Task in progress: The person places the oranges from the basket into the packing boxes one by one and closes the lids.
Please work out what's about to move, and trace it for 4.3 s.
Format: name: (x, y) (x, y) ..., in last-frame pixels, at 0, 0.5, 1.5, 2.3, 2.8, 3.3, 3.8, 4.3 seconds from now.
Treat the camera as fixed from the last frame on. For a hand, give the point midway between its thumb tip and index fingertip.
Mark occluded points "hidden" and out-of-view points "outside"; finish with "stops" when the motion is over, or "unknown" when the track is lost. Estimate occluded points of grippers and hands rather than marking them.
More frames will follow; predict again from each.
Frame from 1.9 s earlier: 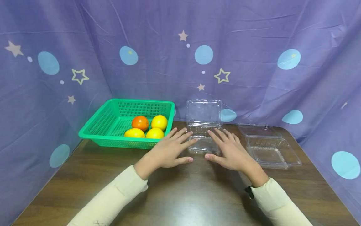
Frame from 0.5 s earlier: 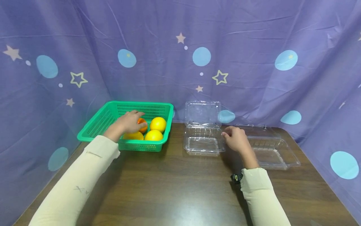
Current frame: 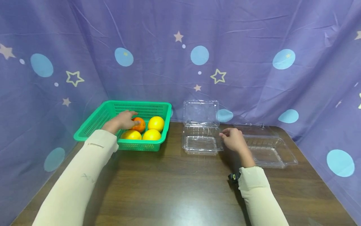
dark orange fruit: (138, 125) (138, 125) (140, 124) (145, 114) (157, 111) (174, 115) (191, 128) (195, 134)
left hand: (135, 118) (135, 120) (140, 124) (146, 114) (158, 112) (175, 116) (192, 129) (196, 137)

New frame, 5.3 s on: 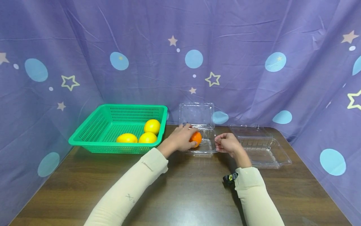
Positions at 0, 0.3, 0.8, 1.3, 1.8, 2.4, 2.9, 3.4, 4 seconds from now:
left hand: (194, 137) (190, 131) (174, 120) (156, 118) (151, 121) (154, 125) stops

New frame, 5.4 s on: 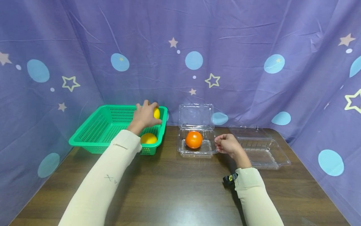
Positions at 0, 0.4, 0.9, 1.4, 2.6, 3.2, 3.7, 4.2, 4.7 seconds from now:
yellow orange: (155, 114) (160, 111) (172, 112) (184, 117) (210, 133) (208, 137) (209, 141) stops
left hand: (156, 114) (161, 111) (174, 112) (185, 119) (210, 134) (208, 137) (209, 141) stops

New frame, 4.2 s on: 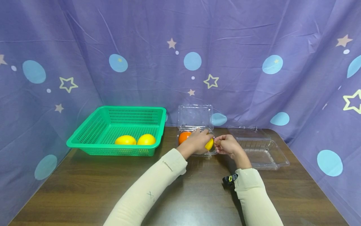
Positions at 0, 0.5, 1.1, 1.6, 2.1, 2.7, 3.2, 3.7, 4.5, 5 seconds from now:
clear plastic clamshell box: (195, 134) (195, 135) (196, 137) (196, 138) (196, 138) (196, 138) (196, 139) (197, 139) stops
left hand: (207, 144) (209, 143) (197, 120) (176, 114) (175, 118) (177, 111) (177, 107) (178, 113) (178, 126) (177, 134)
right hand: (211, 142) (210, 142) (210, 142) (210, 141) (210, 142) (211, 141) (211, 142) (217, 127) (212, 129) (213, 137)

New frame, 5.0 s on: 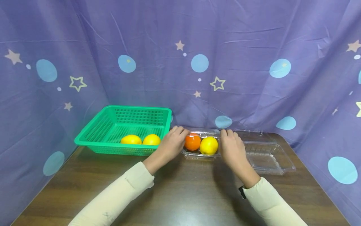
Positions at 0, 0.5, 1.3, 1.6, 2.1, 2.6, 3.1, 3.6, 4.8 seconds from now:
left hand: (183, 135) (180, 144) (182, 151) (183, 151) (182, 150) (182, 151) (182, 151) (182, 151) (188, 148)
right hand: (219, 139) (216, 151) (216, 154) (216, 155) (217, 153) (217, 153) (217, 154) (216, 154) (210, 149)

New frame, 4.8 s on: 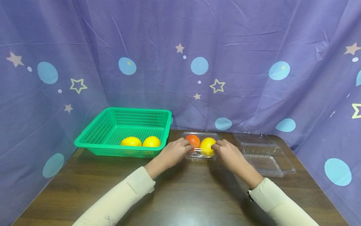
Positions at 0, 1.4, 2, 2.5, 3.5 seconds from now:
dark orange fruit: (192, 143) (192, 133) (192, 130) stops
yellow orange: (208, 146) (207, 137) (206, 134) stops
clear plastic clamshell box: (200, 145) (200, 136) (200, 133) stops
left hand: (188, 150) (188, 140) (186, 136) stops
right hand: (210, 151) (209, 141) (207, 137) (207, 136) (230, 133)

